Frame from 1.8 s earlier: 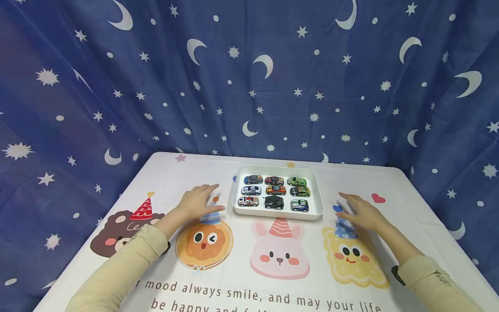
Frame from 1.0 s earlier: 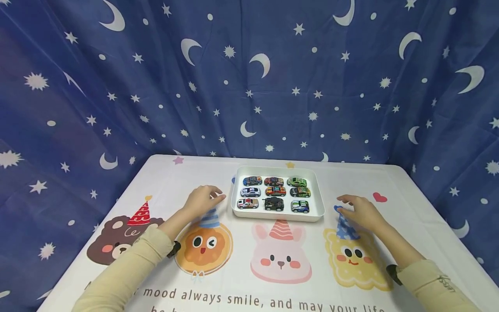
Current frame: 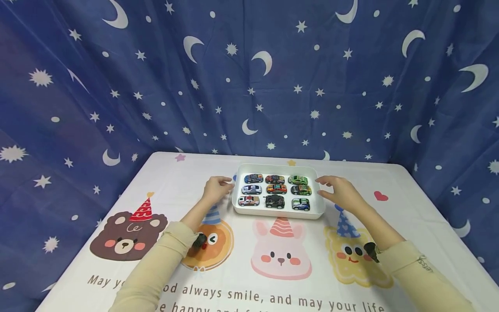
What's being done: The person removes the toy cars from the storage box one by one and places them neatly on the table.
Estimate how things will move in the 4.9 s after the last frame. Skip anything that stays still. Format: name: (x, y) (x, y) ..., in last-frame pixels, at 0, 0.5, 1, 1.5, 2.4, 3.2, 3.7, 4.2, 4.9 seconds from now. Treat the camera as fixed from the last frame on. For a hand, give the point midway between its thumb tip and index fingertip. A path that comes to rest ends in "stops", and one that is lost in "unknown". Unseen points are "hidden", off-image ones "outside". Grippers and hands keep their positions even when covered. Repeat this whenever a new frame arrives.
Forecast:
right hand: (317, 187) (298, 178) (284, 172) (273, 173) (256, 175) (253, 179) (254, 179) (255, 176) (261, 178)

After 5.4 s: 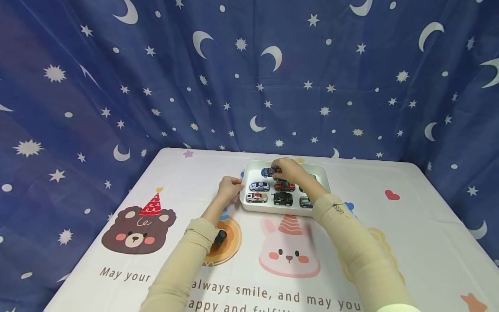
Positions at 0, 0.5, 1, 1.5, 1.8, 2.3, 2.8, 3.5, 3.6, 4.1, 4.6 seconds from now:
blue and orange toy car: (271, 172) (276, 175) (284, 178) (298, 181) (312, 179) (328, 178) (339, 175) (340, 180) stops
right hand: (271, 174) (277, 176) (288, 178) (300, 181) (312, 180) (328, 178) (340, 176) (341, 180) (339, 182) stops

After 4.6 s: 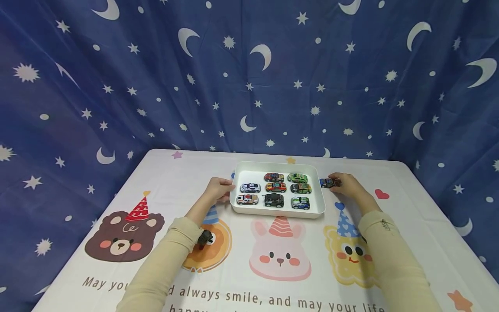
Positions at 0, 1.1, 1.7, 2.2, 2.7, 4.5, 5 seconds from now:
right hand: (329, 183) (327, 178) (313, 171) (290, 171) (274, 172) (249, 188) (249, 190)

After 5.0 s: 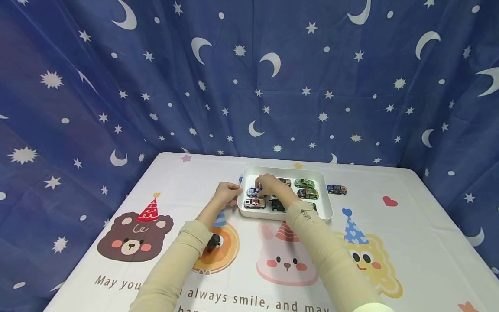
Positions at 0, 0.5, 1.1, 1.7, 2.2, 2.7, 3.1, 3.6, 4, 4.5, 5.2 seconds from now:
white and blue toy car: (256, 192) (256, 190) (256, 187) (257, 185) (266, 187) (277, 189) (287, 191) (307, 195) (325, 196) (341, 200) (347, 199)
right hand: (256, 193) (256, 191) (256, 188) (257, 186) (265, 187) (275, 189) (286, 191) (303, 195) (321, 196) (338, 200) (345, 200)

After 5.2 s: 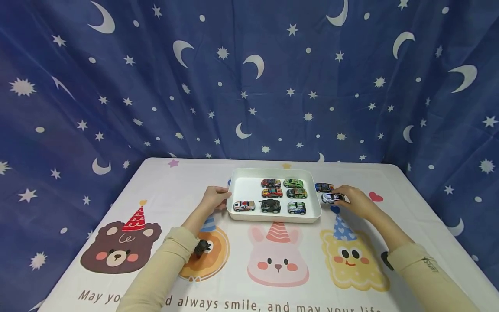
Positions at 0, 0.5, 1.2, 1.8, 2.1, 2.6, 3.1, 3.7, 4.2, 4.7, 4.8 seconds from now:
right hand: (332, 198) (327, 198) (327, 200) (326, 200) (324, 200) (322, 195) (310, 191) (285, 193) (264, 195) (246, 196) (244, 197)

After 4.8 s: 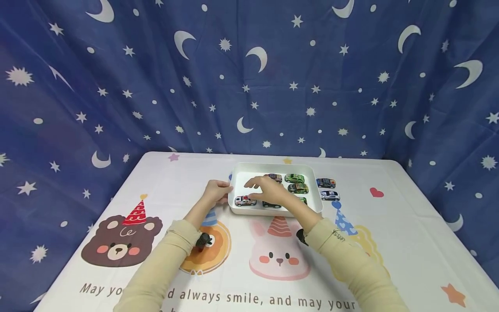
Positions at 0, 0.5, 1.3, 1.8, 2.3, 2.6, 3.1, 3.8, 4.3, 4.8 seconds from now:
white and red toy car: (246, 201) (246, 201) (243, 200) (244, 200) (243, 199) (243, 196) (243, 197) (249, 198) (263, 201) (282, 204)
right hand: (246, 192) (242, 195) (242, 201) (243, 202) (242, 201) (242, 199) (241, 199) (247, 200) (261, 201) (280, 205)

